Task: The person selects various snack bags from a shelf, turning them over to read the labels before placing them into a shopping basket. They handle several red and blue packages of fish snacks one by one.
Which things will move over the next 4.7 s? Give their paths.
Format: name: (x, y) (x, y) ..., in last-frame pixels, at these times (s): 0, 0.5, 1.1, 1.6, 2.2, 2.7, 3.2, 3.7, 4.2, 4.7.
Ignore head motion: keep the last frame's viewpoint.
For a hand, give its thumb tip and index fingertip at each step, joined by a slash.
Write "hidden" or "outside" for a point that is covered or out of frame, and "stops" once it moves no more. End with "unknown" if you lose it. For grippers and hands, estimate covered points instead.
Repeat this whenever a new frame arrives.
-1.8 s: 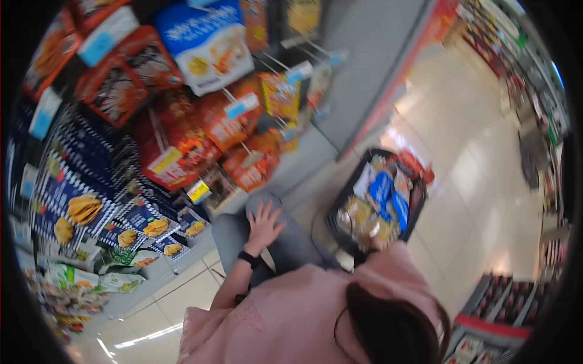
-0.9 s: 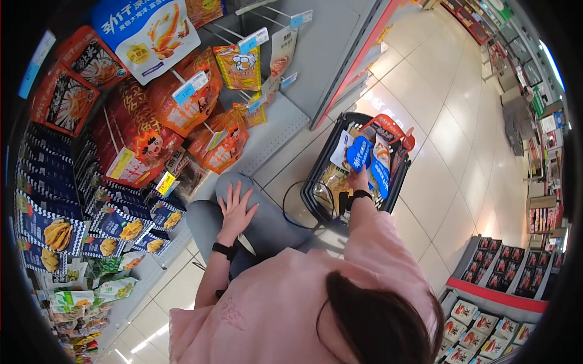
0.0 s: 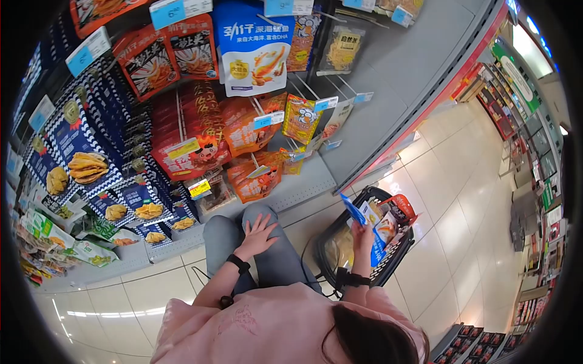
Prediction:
blue and white anchovy snack bag: (359, 214) (293, 248) (291, 248) (252, 165) (218, 175) (212, 164) (223, 180) (230, 185) (230, 186) (225, 184)
left hand: (275, 239)/(274, 225) (254, 219)/(242, 189) (245, 228)/(251, 216) (200, 196)/(204, 186) (243, 234)/(219, 190) (182, 210)/(186, 197) (170, 210)/(187, 196) (168, 207)/(193, 193) (168, 204)/(194, 193) (162, 208)/(189, 194)
right hand: (364, 224)/(362, 227) (317, 237)/(313, 236) (316, 214)/(298, 204) (260, 221)/(257, 194) (266, 223)/(251, 205) (239, 260)/(222, 257) (264, 244)/(257, 236) (262, 250)/(285, 249) (262, 257)/(285, 258) (260, 258)/(266, 258)

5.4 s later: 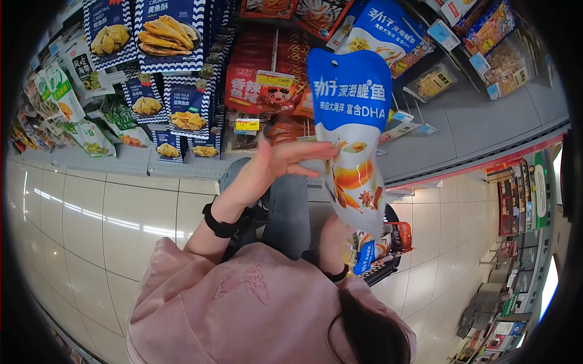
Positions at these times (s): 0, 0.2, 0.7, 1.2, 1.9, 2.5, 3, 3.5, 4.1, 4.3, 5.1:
blue and white anchovy snack bag: (351, 136) (323, 143) (324, 130) (323, 131) (321, 131) (390, 91) (405, 83) (394, 62) (396, 50) (388, 45) (379, 39)
left hand: (260, 133)/(326, 144) (272, 148)/(310, 133) (293, 163)/(297, 137) (293, 157)/(299, 136) (296, 156)/(304, 142) (307, 153)/(320, 146) (301, 147)/(312, 144) (355, 118)/(368, 108) (385, 81)/(410, 70) (377, 66)/(398, 62) (348, 146)/(355, 142)
right hand: (339, 200)/(354, 187) (341, 202)/(346, 190) (321, 213)/(313, 213) (324, 212)/(315, 210) (327, 208)/(319, 204) (385, 142)/(379, 131) (393, 128)/(388, 117) (385, 109)/(381, 102) (368, 275)/(367, 274) (357, 275)/(354, 274) (366, 265)/(362, 265)

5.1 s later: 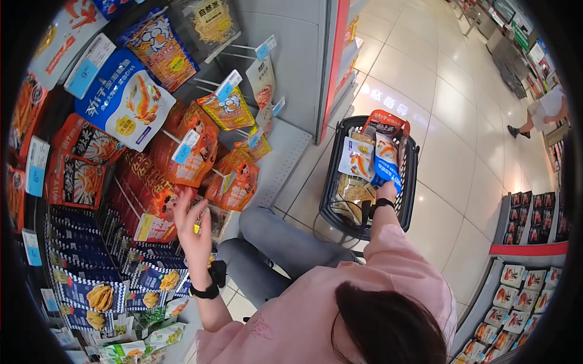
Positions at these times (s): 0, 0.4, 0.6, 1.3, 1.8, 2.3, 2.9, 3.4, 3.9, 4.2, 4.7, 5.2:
blue and white anchovy snack bag: (387, 164) (379, 160) (292, 197) (171, 254) (166, 265) (169, 263) (168, 261) (174, 259) (173, 246) (194, 185) (162, 109) (139, 103)
left hand: (205, 213)/(204, 203) (229, 240)/(220, 226) (261, 251)/(235, 222) (172, 278)/(171, 263) (157, 303)/(154, 286) (160, 303)/(154, 284) (160, 302)/(154, 282) (159, 300)/(155, 279) (166, 290)/(161, 272) (200, 274)/(171, 256) (182, 287)/(166, 268) (180, 286)/(168, 267)
right hand: (390, 181)/(387, 184) (386, 163)/(384, 167) (320, 190)/(315, 188) (218, 268)/(204, 254) (241, 275)/(230, 262) (239, 275)/(228, 260) (237, 289)/(223, 264) (236, 284)/(223, 259) (240, 277)/(230, 254) (233, 252)/(230, 217) (194, 152)/(174, 139) (168, 128)/(136, 123)

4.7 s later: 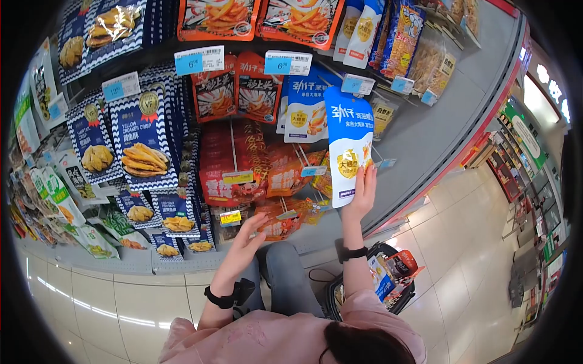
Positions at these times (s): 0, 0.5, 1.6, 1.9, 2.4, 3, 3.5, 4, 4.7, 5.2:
blue and white anchovy snack bag: (350, 146) (326, 121) (312, 110) stops
blue and white anchovy snack bag: (380, 278) (380, 278) (380, 278) (381, 276) (385, 272) (389, 272) (393, 252) (337, 225) (308, 214) (334, 145)
left hand: (264, 236)/(264, 215) (262, 234)/(264, 216) (260, 227)/(263, 222) (261, 231)/(260, 225) (264, 232)/(264, 227) (262, 232)/(263, 228) (269, 236)/(270, 231) (295, 260)/(291, 231) (249, 228)/(255, 228) (235, 227)/(245, 228)
right hand: (355, 182)/(360, 168) (340, 156)/(334, 134) (363, 301)/(365, 304) (375, 288)/(368, 287) (379, 280)/(378, 280) (383, 279)/(379, 277) (380, 262)/(379, 263) (341, 248)/(337, 246) (310, 249)/(313, 232) (340, 179)/(343, 168)

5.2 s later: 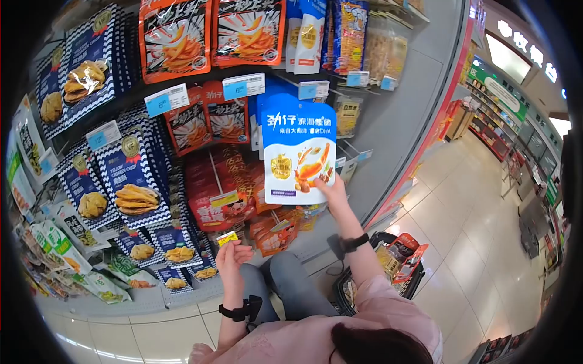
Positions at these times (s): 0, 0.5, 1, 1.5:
blue and white anchovy snack bag: (299, 150) (296, 141) (292, 127) (286, 126)
right hand: (316, 180)/(317, 169) (316, 164)/(313, 159) (307, 149)/(307, 152) (354, 216)/(352, 211)

